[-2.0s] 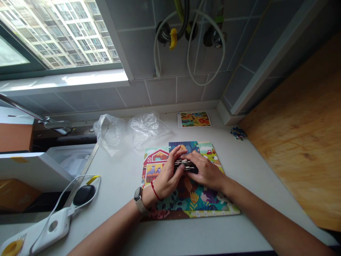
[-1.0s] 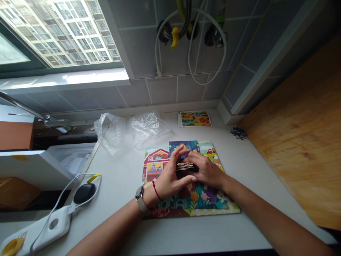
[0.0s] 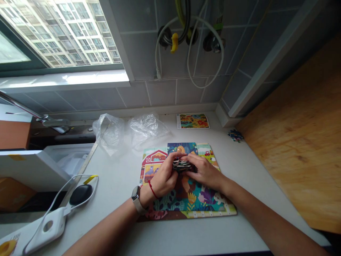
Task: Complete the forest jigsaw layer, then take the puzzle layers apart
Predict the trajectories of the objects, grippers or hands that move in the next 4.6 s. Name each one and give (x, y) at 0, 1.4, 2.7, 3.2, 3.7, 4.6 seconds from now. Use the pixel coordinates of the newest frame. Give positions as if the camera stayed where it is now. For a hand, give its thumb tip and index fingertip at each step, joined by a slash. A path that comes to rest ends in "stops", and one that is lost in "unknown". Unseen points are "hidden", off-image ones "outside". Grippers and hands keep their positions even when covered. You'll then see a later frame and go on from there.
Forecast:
stack of jigsaw pieces: (183, 166) (188, 172) (177, 154) stops
left hand: (174, 174)/(184, 155) (189, 177)/(189, 172) (178, 159)/(178, 155) (178, 159)/(176, 159) stops
right hand: (184, 172)/(179, 162) (189, 151)/(185, 144) (193, 161)/(199, 156) (196, 173)/(194, 163) (197, 177)/(196, 166) (193, 167)/(199, 162)

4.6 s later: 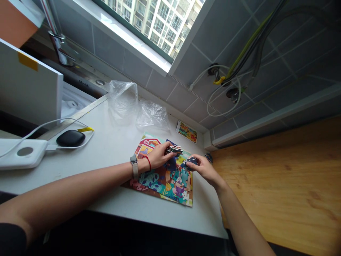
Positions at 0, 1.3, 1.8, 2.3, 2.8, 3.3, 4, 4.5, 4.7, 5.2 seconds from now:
stack of jigsaw pieces: (175, 149) (169, 140) (172, 145) (176, 159) (174, 160) (172, 158) (171, 162) (172, 160) (176, 156) (210, 155)
left hand: (176, 153)/(172, 152) (172, 140)/(168, 141) (174, 148)/(171, 147) (174, 167)/(175, 157) (178, 172)/(177, 152) (179, 171)/(179, 146) (179, 177)/(183, 147) (178, 165)/(180, 149) (176, 156)/(177, 146) (176, 155)/(178, 151)
right hand: (185, 163)/(186, 162) (162, 168)/(166, 154) (178, 160)/(185, 157) (179, 164)/(176, 153) (170, 165)/(172, 155) (165, 165)/(171, 152) (163, 163)/(166, 156) (166, 162)/(168, 157) (170, 160)/(174, 153) (205, 159)/(208, 154)

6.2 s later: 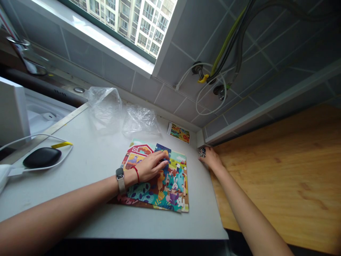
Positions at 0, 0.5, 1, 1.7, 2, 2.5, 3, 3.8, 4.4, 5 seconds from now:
small bunch of jigsaw pieces: hidden hidden hidden hidden hidden hidden (167, 151) (164, 149) (162, 150) (164, 145)
left hand: (167, 162)/(168, 162) (167, 162)/(168, 164) (168, 162)/(168, 164) (167, 161)/(168, 164) (168, 162)/(168, 164) (167, 158)/(168, 163) (169, 177)/(161, 180) (168, 179)/(162, 180) (168, 180)/(162, 180) (168, 192)/(162, 189)
right hand: (200, 158)/(204, 151) (204, 160)/(206, 151) (205, 157)/(206, 151) (206, 156)/(203, 148) (205, 156)/(201, 149) (202, 156)/(199, 149) (164, 155)/(164, 146) (161, 153)/(162, 146) (162, 149)/(168, 150) (164, 145)/(169, 147)

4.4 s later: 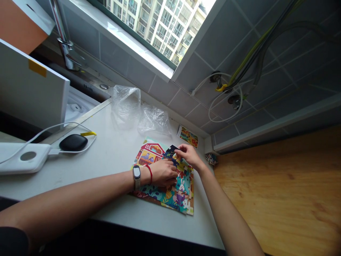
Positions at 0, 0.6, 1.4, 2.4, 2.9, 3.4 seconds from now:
small bunch of jigsaw pieces: (173, 151) (175, 146) (171, 155) (181, 152) (186, 158) (180, 164)
left hand: (176, 181)/(171, 180) (176, 192)/(170, 188) (175, 192)/(168, 188) (176, 189)/(172, 185) (180, 170)/(180, 164) (177, 162)/(177, 161)
right hand: (174, 150)/(178, 151) (177, 147)/(180, 149) (165, 163)/(169, 155) (178, 153)/(179, 154) (186, 158)/(185, 162) (179, 169)/(181, 161)

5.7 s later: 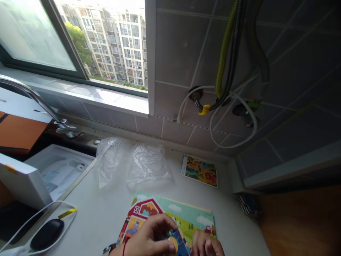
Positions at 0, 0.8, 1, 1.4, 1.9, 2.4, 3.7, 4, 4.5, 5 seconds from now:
small bunch of jigsaw pieces: (180, 243) outside outside outside outside (204, 222) (218, 224) (218, 225) (217, 224) (218, 221)
left hand: (174, 251)/(175, 229) outside/(190, 234) outside outside outside (205, 227)/(192, 202) outside outside outside (178, 255)/(186, 237)

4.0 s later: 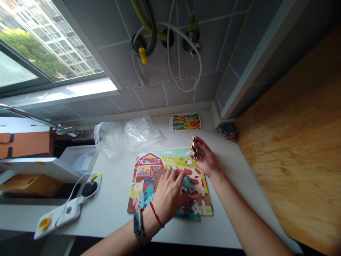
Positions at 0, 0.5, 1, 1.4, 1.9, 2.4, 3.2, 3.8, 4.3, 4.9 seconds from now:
small bunch of jigsaw pieces: (195, 149) (193, 148) (195, 147) (194, 148) (191, 148) (184, 153) (184, 155) (185, 154) (188, 152) (188, 152)
left hand: (187, 192)/(187, 177) (183, 192)/(187, 180) (171, 175)/(174, 164) (174, 178)/(177, 167) (167, 166)/(171, 154) (176, 159)/(184, 151) (180, 160)/(184, 145) (181, 160)/(186, 148) (175, 188)/(176, 154) (182, 216)/(183, 186)
right hand: (197, 143)/(197, 138) (196, 143)/(195, 138) (197, 142)/(196, 137) (197, 142)/(195, 138) (193, 143)/(192, 139) (187, 148)/(183, 143) (184, 151)/(184, 147) (185, 149)/(183, 146) (187, 146)/(186, 142) (188, 145)/(187, 142)

